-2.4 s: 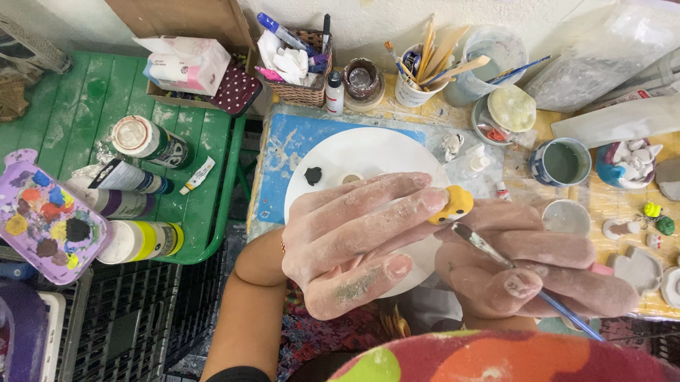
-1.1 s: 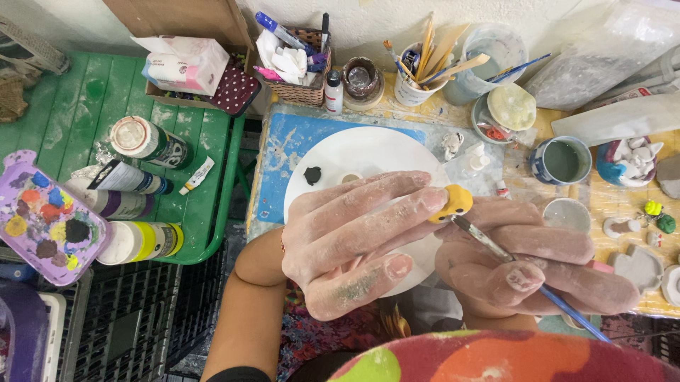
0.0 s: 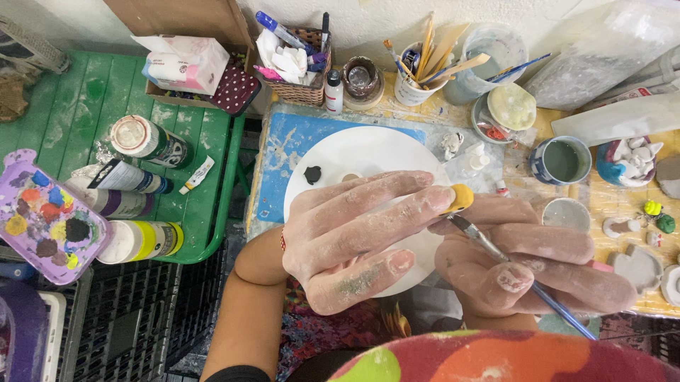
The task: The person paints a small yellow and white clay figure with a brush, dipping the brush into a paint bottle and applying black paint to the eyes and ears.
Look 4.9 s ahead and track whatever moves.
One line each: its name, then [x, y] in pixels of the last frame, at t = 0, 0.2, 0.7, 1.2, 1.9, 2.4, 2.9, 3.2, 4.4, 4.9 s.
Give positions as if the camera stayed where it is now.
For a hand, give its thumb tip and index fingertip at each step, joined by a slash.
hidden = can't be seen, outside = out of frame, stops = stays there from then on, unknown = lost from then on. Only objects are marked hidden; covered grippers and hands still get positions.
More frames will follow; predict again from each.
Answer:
blue-handled paintbrush: [517, 272] [519, 271] [503, 274] [477, 269] [473, 266] [473, 267] [475, 267] [482, 269] [506, 272] [508, 271]
left hand: [423, 240]/[399, 242] [421, 242]/[393, 243] [436, 219]/[393, 244] [433, 219]/[398, 238] [426, 230]/[397, 234] [430, 217]/[401, 235] [428, 225]/[409, 238] [428, 220]/[398, 236] [423, 236]/[402, 239] [424, 226]/[402, 235]
right hand: [514, 249]/[537, 252] [510, 250]/[533, 253] [489, 252]/[515, 253] [449, 266]/[481, 263] [474, 278]/[453, 254] [436, 272]/[456, 251] [440, 265]/[464, 267] [477, 253]/[478, 239] [479, 248]/[533, 252] [502, 252]/[530, 256]

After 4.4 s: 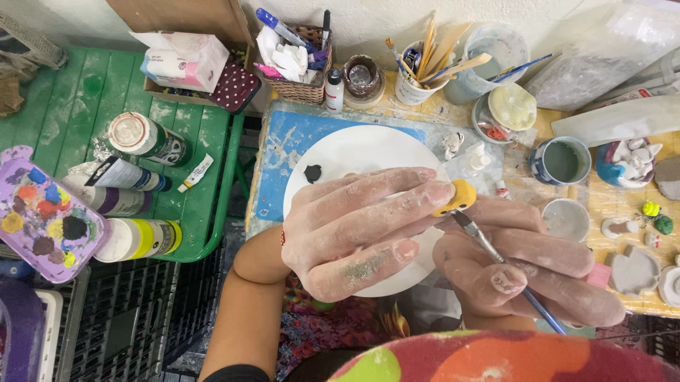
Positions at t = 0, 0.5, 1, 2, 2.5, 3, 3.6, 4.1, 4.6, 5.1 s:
yellow and white clay figure: [459, 197] [457, 196] [458, 196] [452, 192] [453, 192] [452, 191] [452, 191] [453, 191] [447, 186] [449, 184]
blue-handled paintbrush: [507, 270] [509, 269] [510, 269] [480, 267] [480, 265] [478, 266] [477, 267] [482, 268] [534, 269] [501, 264]
left hand: [424, 232]/[404, 234] [426, 222]/[404, 229] [430, 224]/[400, 231] [426, 219]/[403, 229] [426, 211]/[407, 227] [430, 208]/[408, 228] [432, 212]/[406, 227] [432, 220]/[408, 225] [431, 208]/[408, 216] [428, 205]/[412, 217]
right hand: [480, 246]/[534, 250] [503, 250]/[531, 254] [505, 249]/[528, 257] [470, 249]/[458, 244] [453, 254]/[454, 240] [455, 236]/[459, 232] [460, 243]/[470, 240] [469, 259]/[483, 261] [534, 262]/[560, 256] [477, 223]/[519, 252]

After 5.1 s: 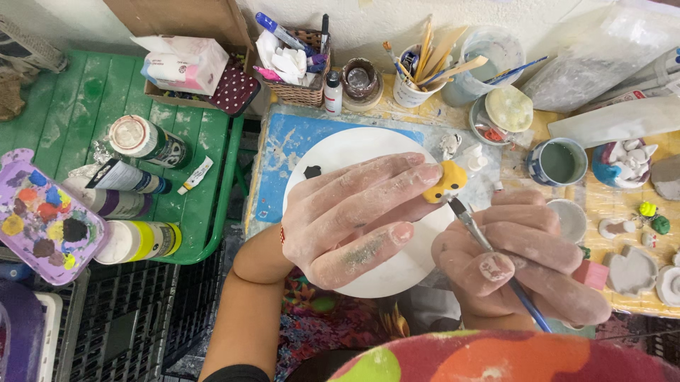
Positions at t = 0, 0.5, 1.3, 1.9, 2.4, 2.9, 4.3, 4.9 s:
yellow and white clay figure: [445, 184] [444, 181] [435, 163] [447, 181] [448, 185] [448, 191] [453, 198] [454, 198]
blue-handled paintbrush: [498, 263] [509, 261] [591, 209] [568, 229] [575, 229] [578, 218] [579, 235] [583, 220]
left hand: [426, 204]/[409, 216] [428, 207]/[403, 215] [421, 188]/[406, 161] [435, 202]/[427, 191] [435, 203]/[428, 193] [433, 206]/[423, 201] [426, 218]/[412, 226] [429, 218]/[419, 223]
right hand: [474, 223]/[516, 250] [503, 242]/[544, 258] [583, 212]/[567, 187] [538, 224]/[551, 204] [559, 223]/[566, 205] [589, 224]/[554, 203] [575, 234]/[542, 218] [593, 211]/[565, 212]

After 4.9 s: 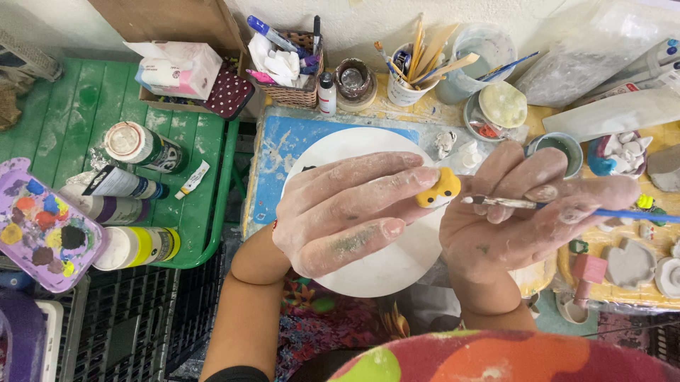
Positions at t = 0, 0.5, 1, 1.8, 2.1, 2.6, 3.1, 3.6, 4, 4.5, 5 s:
yellow and white clay figure: [439, 189] [438, 190] [438, 188] [433, 189] [431, 186] [429, 185] [428, 181] [432, 170] stops
blue-handled paintbrush: [568, 209] [560, 227] [552, 236] [571, 220] [617, 222] [537, 181] [559, 159] [579, 226] [561, 216] [554, 207] [567, 239]
left hand: [418, 211]/[403, 211] [421, 211]/[401, 219] [426, 200]/[402, 224] [420, 209]/[397, 213] [421, 213]/[406, 175] [409, 213]/[394, 162] [407, 203]/[370, 124] [420, 196]/[379, 133] [423, 196]/[400, 133] [422, 200]/[397, 147] [425, 200]/[392, 157]
right hand: [577, 200]/[552, 203] [554, 231]/[550, 210] [528, 239]/[512, 212] [580, 236]/[552, 208] [603, 191]/[575, 161] [448, 204]/[530, 171] [560, 196]/[545, 152] [570, 240]/[562, 212] [543, 210]/[567, 191] [531, 208]/[623, 160] [567, 232]/[580, 215]

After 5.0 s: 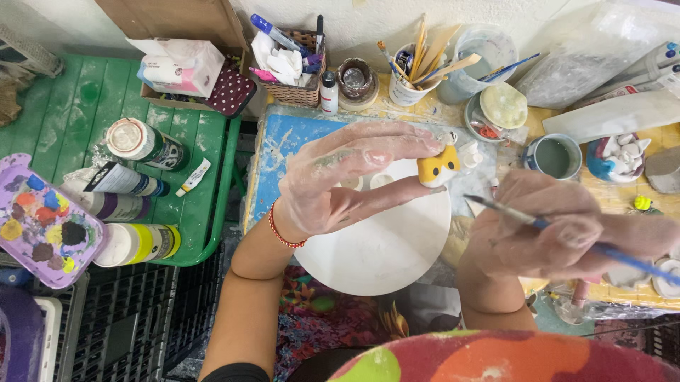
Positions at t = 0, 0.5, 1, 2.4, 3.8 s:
blue-handled paintbrush: [568, 236] [565, 249] [556, 238] [571, 260] [471, 250]
right hand: [569, 228]/[581, 212] [560, 231]/[633, 230] [561, 228]/[654, 224] [579, 237]/[604, 221] [449, 205]/[479, 236]

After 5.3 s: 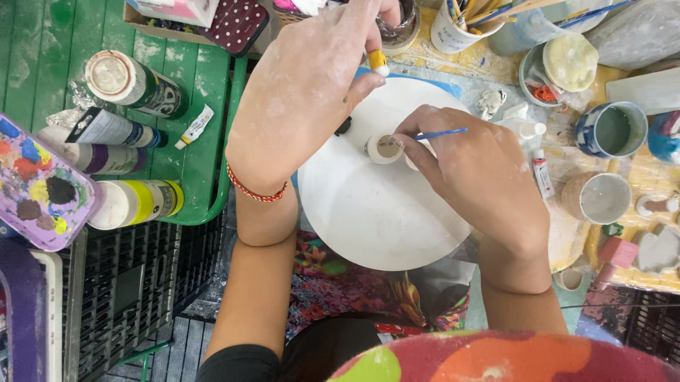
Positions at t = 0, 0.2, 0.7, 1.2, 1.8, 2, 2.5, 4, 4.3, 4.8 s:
yellow and white clay figure: [378, 63] [378, 62] [379, 55] [383, 41] [468, 88] [494, 138] [513, 163] [506, 164] [511, 162] [542, 163]
blue-handled paintbrush: [427, 136] [415, 136] [405, 132] [438, 129] [637, 145] [652, 203] [589, 266] [623, 258] [622, 258] [556, 259]
left hand: [374, 77]/[383, 20] [376, 76]/[382, 18] [374, 69]/[379, 16] [383, 59]/[370, 29] [440, 109]/outside [446, 159]/[453, 72] [461, 187]/[459, 149] [457, 190]/[460, 150] [471, 188]/[490, 157] [478, 180]/[555, 215]
right hand: [401, 142]/[410, 134] [394, 141]/[407, 132] [389, 143]/[404, 137] [411, 138]/[424, 131] outside/[667, 134] [679, 207]/[678, 189] [615, 278]/[648, 258] [626, 248]/[651, 239] [625, 254]/[627, 230] [582, 275]/[634, 267]

